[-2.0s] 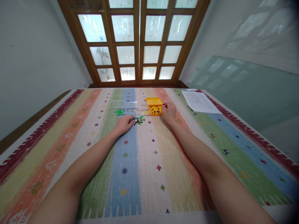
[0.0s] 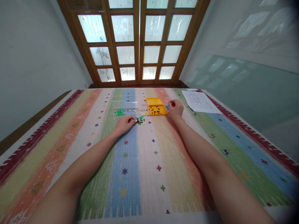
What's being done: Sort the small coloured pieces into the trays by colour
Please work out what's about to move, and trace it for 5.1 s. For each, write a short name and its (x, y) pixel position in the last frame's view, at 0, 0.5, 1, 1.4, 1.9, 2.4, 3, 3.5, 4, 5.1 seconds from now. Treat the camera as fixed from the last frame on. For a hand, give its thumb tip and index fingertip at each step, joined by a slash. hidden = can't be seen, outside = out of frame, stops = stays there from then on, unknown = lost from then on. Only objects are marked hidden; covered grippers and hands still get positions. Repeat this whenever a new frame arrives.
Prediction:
small dark brown piece: hidden hidden hidden (146, 118) (152, 111) (153, 110) hidden hidden hidden hidden
small white piece: hidden hidden hidden hidden hidden hidden (136, 119) (129, 112) (129, 112) hidden
small dark brown piece: hidden hidden hidden hidden hidden hidden hidden hidden (137, 122) (146, 114)
left hand: (134, 120)/(135, 121) (134, 121)/(135, 122) (135, 122)/(135, 123) (135, 122)/(135, 122) (133, 120)/(137, 117) (134, 121)/(136, 119) (135, 122)/(136, 122) (128, 113)/(129, 113) (128, 112)/(128, 111) (133, 118)/(134, 118)
right hand: (169, 102)/(169, 103) (165, 104)/(165, 106) (146, 120)/(144, 120) (147, 119)/(146, 120) (153, 112)/(152, 112) (154, 111)/(153, 112) (146, 117)/(146, 118) (144, 118)/(144, 119) (139, 123)/(137, 124) (146, 115)/(146, 116)

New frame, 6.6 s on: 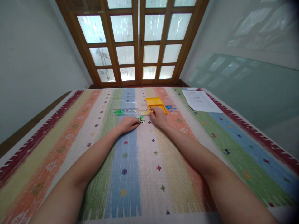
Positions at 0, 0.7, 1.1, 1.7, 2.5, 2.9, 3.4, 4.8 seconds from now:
small green piece: hidden (139, 123) (137, 119) (121, 110) (119, 110) (120, 110) hidden hidden
left hand: (138, 125)/(140, 126) (139, 124)/(140, 125) (136, 120)/(137, 120) (120, 110)/(121, 110) (118, 110)/(118, 111) (119, 110)/(119, 111) (133, 117)/(134, 116) (129, 112)/(129, 112)
right hand: (151, 113)/(149, 111) (148, 117)/(145, 118) (148, 117)/(145, 118) (148, 118)/(145, 118) (147, 122)/(145, 123) (146, 124)/(145, 124) (145, 121)/(144, 121) (143, 121)/(143, 122)

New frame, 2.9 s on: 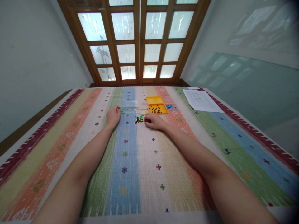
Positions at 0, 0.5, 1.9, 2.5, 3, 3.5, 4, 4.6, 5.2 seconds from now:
small white piece: hidden hidden hidden hidden hidden (135, 120) (130, 112) (128, 110) (128, 110)
left hand: (120, 109)/(120, 109) (134, 116)/(134, 115) (129, 111)/(129, 111) (132, 116)/(133, 115) (136, 122)/(136, 122) (134, 123)/(134, 124) (130, 113)/(130, 113) (128, 112)/(128, 112) (128, 112)/(128, 112)

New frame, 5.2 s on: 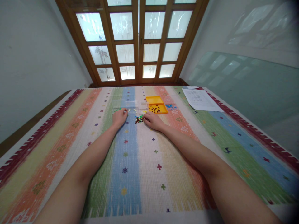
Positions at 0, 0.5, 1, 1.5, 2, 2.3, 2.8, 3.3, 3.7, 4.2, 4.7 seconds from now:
small white piece: hidden hidden hidden hidden hidden hidden hidden (142, 121) (141, 120) (129, 110) hidden
left hand: (127, 112)/(128, 112) (133, 119)/(134, 119) (132, 120)/(134, 121) (128, 111)/(129, 111) (136, 119)/(136, 119) (142, 124)/(142, 124) (141, 124)/(144, 125) (140, 124)/(142, 124) (140, 123)/(141, 123) (128, 111)/(128, 110) (138, 121)/(139, 120)

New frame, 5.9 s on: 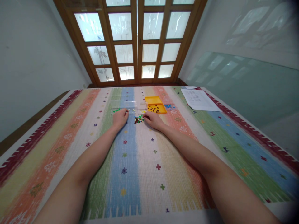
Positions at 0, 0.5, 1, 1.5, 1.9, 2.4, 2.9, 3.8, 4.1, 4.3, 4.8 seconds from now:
left hand: (128, 112)/(128, 112) (128, 114)/(129, 112) (127, 114)/(128, 112) (130, 114)/(131, 112) (138, 123)/(140, 123) stops

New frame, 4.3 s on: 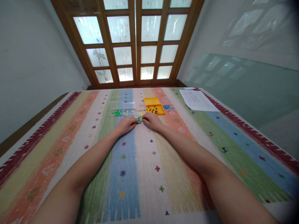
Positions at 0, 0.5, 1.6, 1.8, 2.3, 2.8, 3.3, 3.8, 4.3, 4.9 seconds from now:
small green piece: (138, 121) (137, 121) (119, 111) (119, 111) hidden hidden hidden hidden hidden hidden
left hand: (136, 124)/(139, 124) (136, 123)/(138, 124) (118, 112)/(118, 113) (119, 113)/(118, 113) (133, 120)/(134, 120) (136, 123)/(140, 122) (137, 122)/(139, 122) (137, 122)/(138, 122) (137, 122)/(138, 122) (134, 118)/(135, 118)

